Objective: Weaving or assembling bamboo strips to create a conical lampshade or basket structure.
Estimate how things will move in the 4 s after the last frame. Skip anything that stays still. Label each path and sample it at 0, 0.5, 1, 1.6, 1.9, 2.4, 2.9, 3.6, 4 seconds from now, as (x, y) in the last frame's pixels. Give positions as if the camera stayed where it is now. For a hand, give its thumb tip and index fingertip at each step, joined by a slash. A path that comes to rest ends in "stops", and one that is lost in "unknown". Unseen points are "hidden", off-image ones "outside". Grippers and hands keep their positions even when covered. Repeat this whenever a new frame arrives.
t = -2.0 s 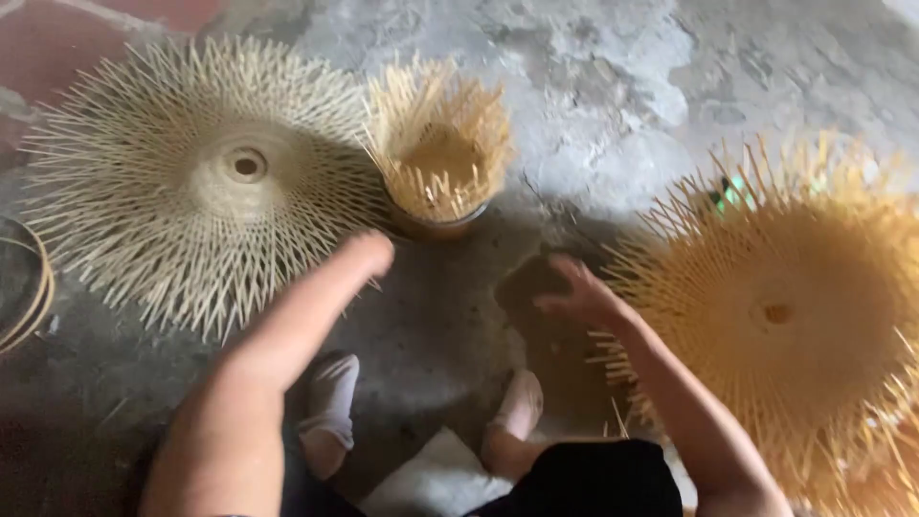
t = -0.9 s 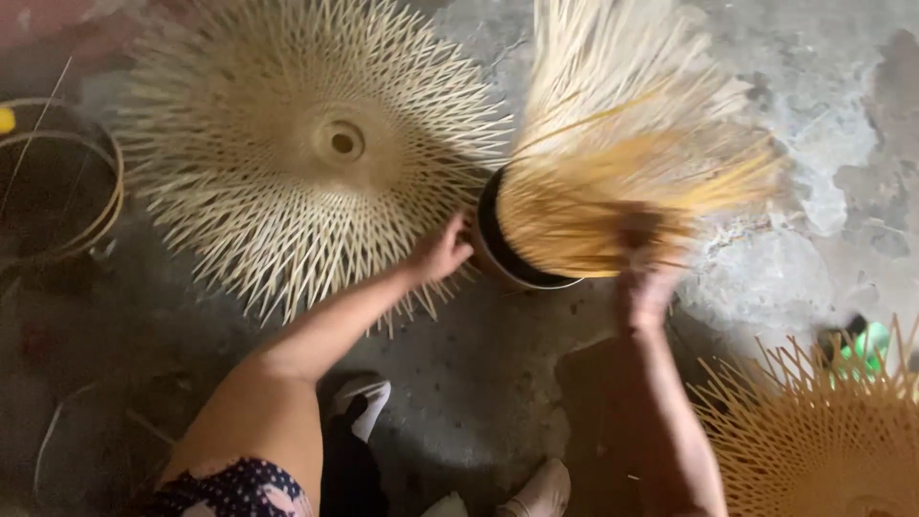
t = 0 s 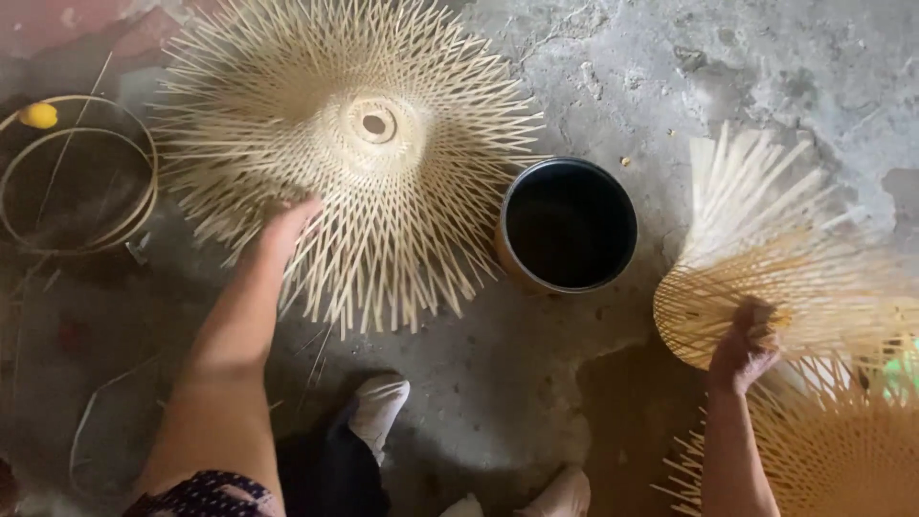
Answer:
woven bamboo basket with long loose strips: (747, 280) (752, 303) (742, 305) (721, 301) (719, 300) (724, 307) (734, 302) (760, 308) (770, 292)
pale woven bamboo piece with radiating strips: (370, 129) (366, 96) (567, 193) (549, 222) (537, 221) (535, 226) (535, 222) (541, 214) (551, 207)
left hand: (320, 197)/(306, 200) (321, 69)/(319, 70) (522, 266)/(498, 280) (562, 259)/(577, 216) (546, 275)/(549, 233) (549, 285)/(564, 247) (540, 277)/(554, 246) (540, 268)/(550, 249) (550, 238)/(568, 226)
right hand: (747, 299)/(738, 311) (752, 321)/(756, 322) (756, 325)/(753, 327) (765, 331)/(762, 327) (768, 332)/(768, 327) (772, 335)/(768, 332) (766, 336)/(766, 330) (798, 364)/(830, 368) (833, 375)/(835, 373)

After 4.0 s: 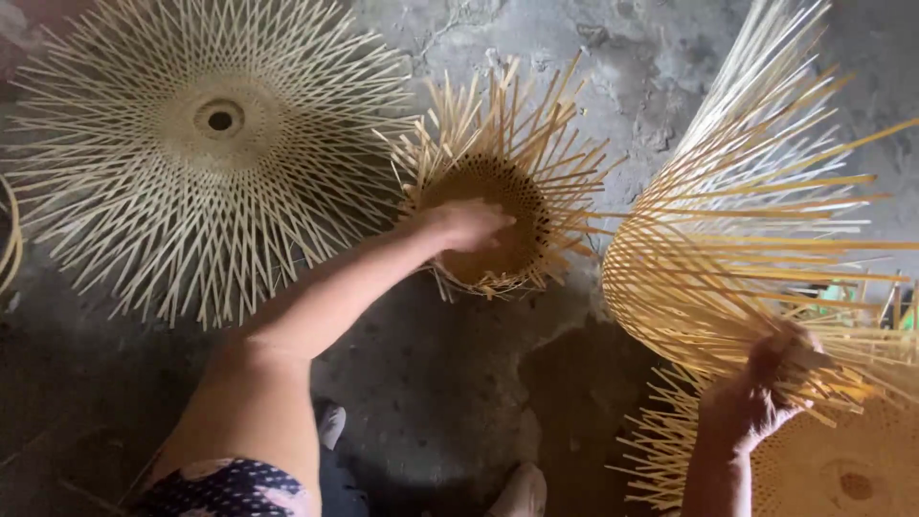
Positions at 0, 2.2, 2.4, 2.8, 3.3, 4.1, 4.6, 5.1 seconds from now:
woven bamboo basket with long loose strips: (711, 266) (733, 282) (725, 272) (720, 282) (712, 269) (636, 303) (579, 463) (615, 466)
pale woven bamboo piece with radiating strips: (488, 208) (523, 202) (523, 202) (516, 203) (351, 129) (394, 171) stops
round orange pot with dark interior: (485, 276) (485, 276) (485, 276) (493, 261) (377, 213) (497, 286) stops
flat woven bamboo disc: (218, 121) (58, 178) (18, 412) stops
left hand: (495, 237)/(512, 222) (49, 222)/(34, 206) (353, 220)/(345, 186) (464, 241)/(450, 220) (327, 206)/(327, 194) (377, 307)/(400, 270) (626, 459)/(655, 369) (616, 485)/(614, 456)
right hand: (776, 344)/(778, 341) (778, 411)/(806, 383) (773, 362)/(794, 337) (784, 348)/(791, 342) (759, 354)/(782, 334) (837, 349)/(824, 322) (811, 452)/(777, 400) (777, 405)/(754, 365)

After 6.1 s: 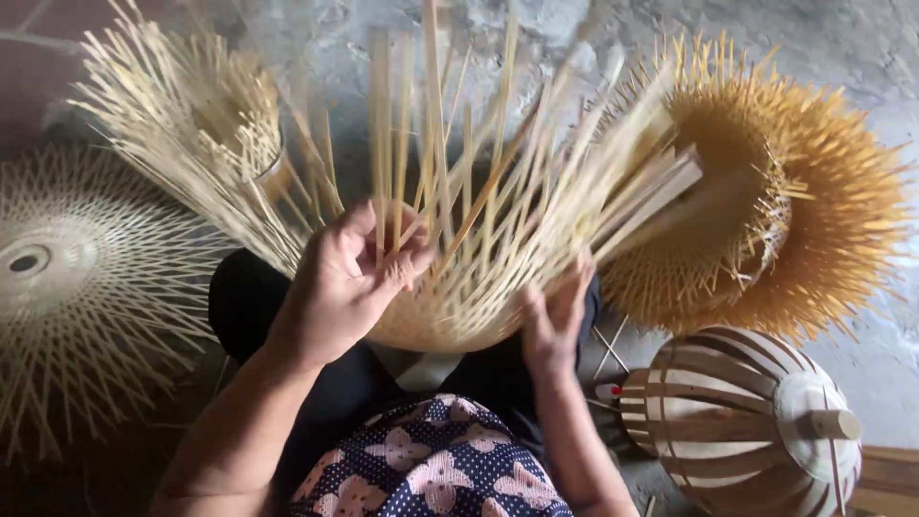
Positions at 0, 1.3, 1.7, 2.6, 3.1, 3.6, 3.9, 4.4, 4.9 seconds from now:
left hand: (426, 254)/(421, 240) (424, 257)/(418, 210) (433, 254)/(430, 229) (437, 269)/(444, 268) (443, 265)/(429, 267) (432, 265)/(425, 260) (437, 263)/(429, 258) (433, 267)/(430, 273) (427, 264)/(423, 275)
right hand: (517, 291)/(575, 237) (433, 285)/(492, 236) (431, 287)/(491, 238) (459, 235)/(458, 210) (464, 249)/(461, 217) (453, 242)/(446, 235) (448, 250)/(452, 242) (442, 237)/(446, 222) (430, 235)/(431, 221)

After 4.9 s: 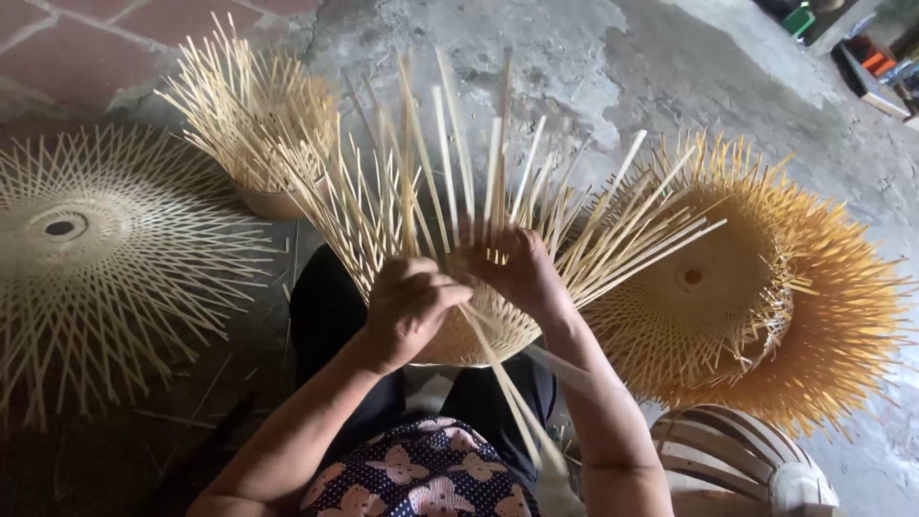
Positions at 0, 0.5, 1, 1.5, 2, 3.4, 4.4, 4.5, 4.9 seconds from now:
woven bamboo basket with long loose strips: (474, 294) (456, 289) (470, 286) (487, 265) (483, 289) (469, 292) stops
left hand: (460, 281)/(457, 290) (453, 269)/(440, 252) (480, 268)/(480, 258) (452, 239)/(448, 224) (479, 249)/(474, 216) (464, 273)/(463, 261) (470, 268)/(472, 246) (476, 265)/(475, 240) (478, 265)/(472, 256)
right hand: (465, 255)/(467, 243) (478, 261)/(462, 247) (492, 246)/(493, 229) (545, 239)/(548, 227) (543, 231)/(543, 218) (509, 233)/(511, 220) (503, 237)/(503, 227) (498, 239)/(501, 225) (494, 248)/(506, 242)

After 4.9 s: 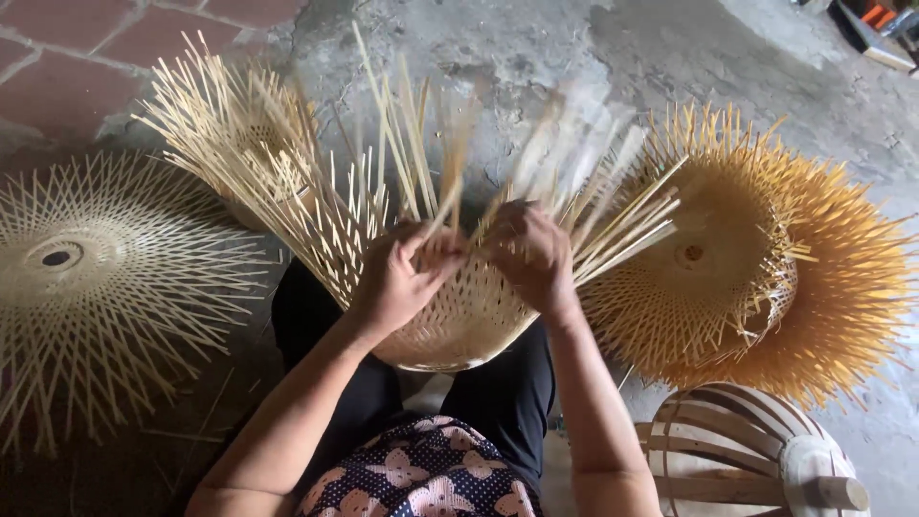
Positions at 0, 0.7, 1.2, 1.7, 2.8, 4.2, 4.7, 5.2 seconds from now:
left hand: (465, 263)/(458, 254) (456, 257)/(444, 236) (467, 268)/(465, 267) (441, 257)/(439, 238) (429, 248)/(423, 223) (467, 265)/(460, 259) (449, 262)/(449, 263) (447, 265)/(442, 259)
right hand: (480, 245)/(492, 238) (471, 252)/(476, 228) (464, 236)/(461, 206) (472, 232)/(465, 214) (460, 239)/(446, 235) (504, 236)/(506, 186) (477, 231)/(476, 181) (473, 229)/(471, 201)

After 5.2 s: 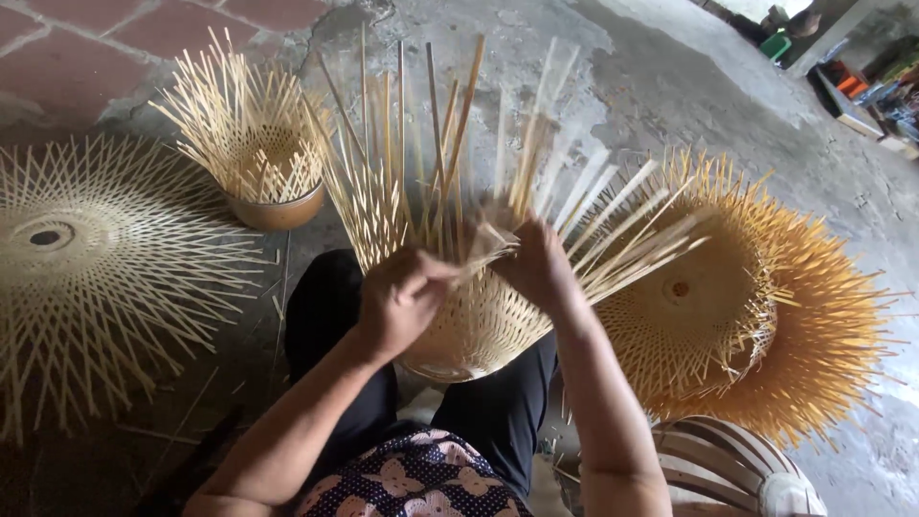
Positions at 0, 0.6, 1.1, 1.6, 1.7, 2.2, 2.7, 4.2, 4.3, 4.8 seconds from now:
woven bamboo basket with long loose strips: (471, 302) (467, 296) (460, 295) (470, 273) (469, 273) (470, 291) (475, 299) (461, 292) stops
left hand: (457, 275)/(454, 268) (450, 274)/(441, 266) (451, 278)/(437, 253) (452, 259)/(443, 242) (466, 268)/(460, 234) (471, 267)/(465, 242) (483, 280)/(477, 280) (445, 246)/(436, 203) (445, 248)/(433, 204) (452, 261)/(433, 251)
right hand: (483, 242)/(483, 215) (478, 237)/(480, 210) (468, 261)/(459, 249) (531, 257)/(532, 254) (534, 264)/(530, 261) (515, 258)/(520, 233) (496, 260)/(511, 205) (505, 244)/(484, 230) (496, 247)/(486, 234) (487, 250)/(490, 231)

